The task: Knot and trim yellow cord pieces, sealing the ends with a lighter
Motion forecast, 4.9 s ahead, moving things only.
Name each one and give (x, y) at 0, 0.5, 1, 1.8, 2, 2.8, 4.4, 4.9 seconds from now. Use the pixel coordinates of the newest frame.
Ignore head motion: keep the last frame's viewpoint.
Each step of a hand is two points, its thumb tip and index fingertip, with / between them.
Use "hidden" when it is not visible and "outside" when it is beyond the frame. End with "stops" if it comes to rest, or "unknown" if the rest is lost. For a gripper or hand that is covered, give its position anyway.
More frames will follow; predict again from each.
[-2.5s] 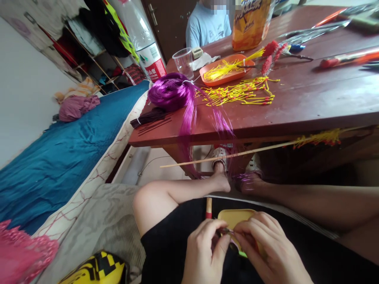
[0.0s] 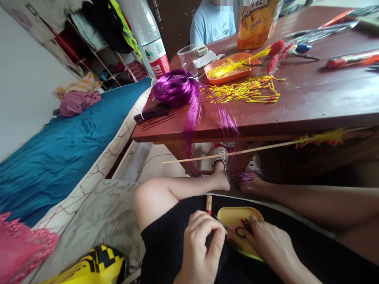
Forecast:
red lighter: (246, 226) (252, 218) (241, 222) (237, 225) (238, 226) (240, 218) hidden (253, 229)
yellow cord piece on a thin dark stem: (227, 234) (231, 238) (231, 247) (225, 231) (227, 230) (222, 229) (229, 238) (248, 229)
left hand: (221, 227)/(226, 240) (230, 233)/(233, 252) (225, 235)/(227, 261) (220, 224)/(222, 255) (220, 223)/(223, 255) (217, 221)/(219, 249) (221, 208)/(227, 230) (250, 235)/(245, 243)
right hand: (248, 225)/(248, 225) (246, 219)/(238, 219) (240, 226)/(236, 231) (238, 214)/(235, 231) (239, 213)/(237, 233) (238, 221)/(237, 222) (237, 236)/(231, 243) (272, 229)/(251, 221)

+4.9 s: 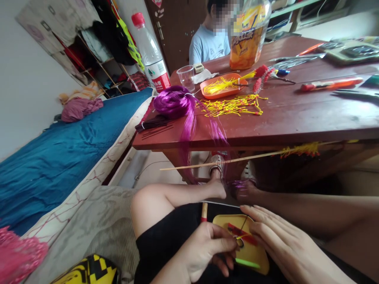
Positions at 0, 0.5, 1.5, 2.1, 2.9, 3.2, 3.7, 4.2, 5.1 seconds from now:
yellow cord piece on a thin dark stem: (240, 236) (241, 238) (237, 228) (244, 225) (236, 217) (241, 217) (248, 237) (241, 235) (237, 210)
left hand: (241, 241)/(238, 250) (243, 238)/(243, 251) (241, 230)/(238, 243) (245, 234)/(243, 243) (236, 233)/(240, 233) (239, 237)/(241, 237) (243, 253)/(244, 251) (240, 239)/(241, 241) (241, 232)/(250, 241)
right hand: (263, 235)/(244, 228) (268, 241)/(244, 238) (263, 232)/(252, 231) (238, 226)/(241, 240) (255, 253)/(231, 232) (266, 260)/(232, 238) outside/(251, 273) (255, 241)/(241, 242) (228, 207)/(234, 215)

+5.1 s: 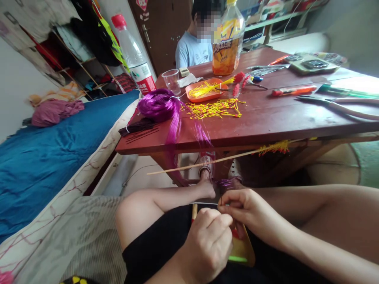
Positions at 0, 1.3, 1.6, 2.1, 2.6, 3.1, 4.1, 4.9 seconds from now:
yellow cord piece on a thin dark stem: (224, 210) (224, 211) (225, 207) (230, 203) (227, 201) (233, 207) (228, 208) (233, 211)
left hand: (227, 231)/(236, 239) (221, 219)/(228, 230) (225, 225)/(233, 228) (224, 213)/(224, 214) (226, 222)/(234, 224) (228, 217)/(229, 219) (234, 219)/(232, 226) (231, 220)/(227, 222)
right hand: (215, 208)/(221, 215) (222, 207)/(225, 217) (217, 206)/(227, 214) (238, 228)/(225, 225) (215, 196)/(224, 208) (252, 237)/(227, 230) (235, 215)/(228, 227) (256, 239)/(228, 229)

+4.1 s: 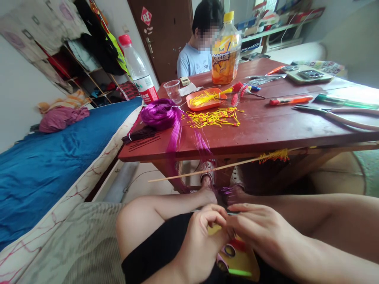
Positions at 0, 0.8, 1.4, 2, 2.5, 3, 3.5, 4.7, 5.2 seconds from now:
yellow cord piece on a thin dark stem: (229, 218) (234, 221) (237, 225) (236, 223) (228, 217) (229, 217) (230, 214) (235, 222) hidden
left hand: (235, 229)/(233, 236) (232, 230)/(229, 232) (233, 232)/(229, 244) (236, 229)/(229, 243) (238, 224)/(231, 235) (225, 228)/(231, 238) (226, 221)/(229, 233) (232, 232)/(224, 232) (226, 219)/(234, 232)
right hand: (236, 225)/(229, 238) (256, 252)/(229, 240) (265, 261)/(232, 249) (266, 257)/(231, 247) (227, 219)/(227, 231) (222, 213)/(230, 222) (230, 214)/(225, 222) (252, 253)/(228, 247) (226, 209)/(229, 224)

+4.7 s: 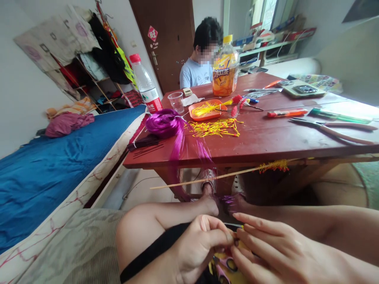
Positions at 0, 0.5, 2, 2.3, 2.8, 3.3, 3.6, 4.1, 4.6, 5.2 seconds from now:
yellow cord piece on a thin dark stem: (237, 232) hidden (228, 234) (227, 242) (228, 241) (227, 243) (227, 245) (226, 244) (227, 238) (224, 235)
left hand: (234, 242)/(227, 242) (228, 229)/(237, 242) (223, 232)/(226, 235) (220, 243)/(226, 246) (222, 240)/(228, 246) (223, 249)/(226, 253) (222, 250)/(226, 257) (221, 244)/(222, 248) (228, 235)/(224, 241) (226, 239)/(223, 249)
right hand: (254, 263)/(231, 257) (228, 218)/(231, 234) (231, 233)/(232, 245) (224, 243)/(232, 253) (226, 240)/(235, 253) (225, 250)/(236, 261) (225, 250)/(236, 260) (229, 249)/(231, 263) (229, 246)/(228, 259) (235, 237)/(225, 242)

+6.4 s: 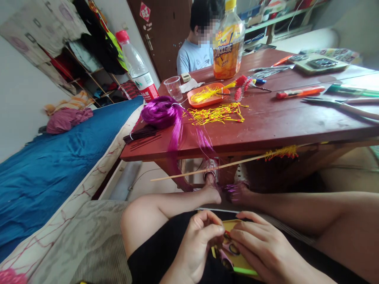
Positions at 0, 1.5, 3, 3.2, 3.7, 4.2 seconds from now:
left hand: (224, 228)/(220, 228) (241, 248)/(241, 246) (221, 248)/(233, 259) (225, 227)/(226, 234) (223, 230)/(233, 242) (227, 240)/(231, 254)
right hand: (237, 238)/(230, 247) (232, 235)/(232, 246) (239, 238)/(227, 236) (238, 246)/(230, 251) (231, 243)/(236, 264) (234, 241)/(235, 257)

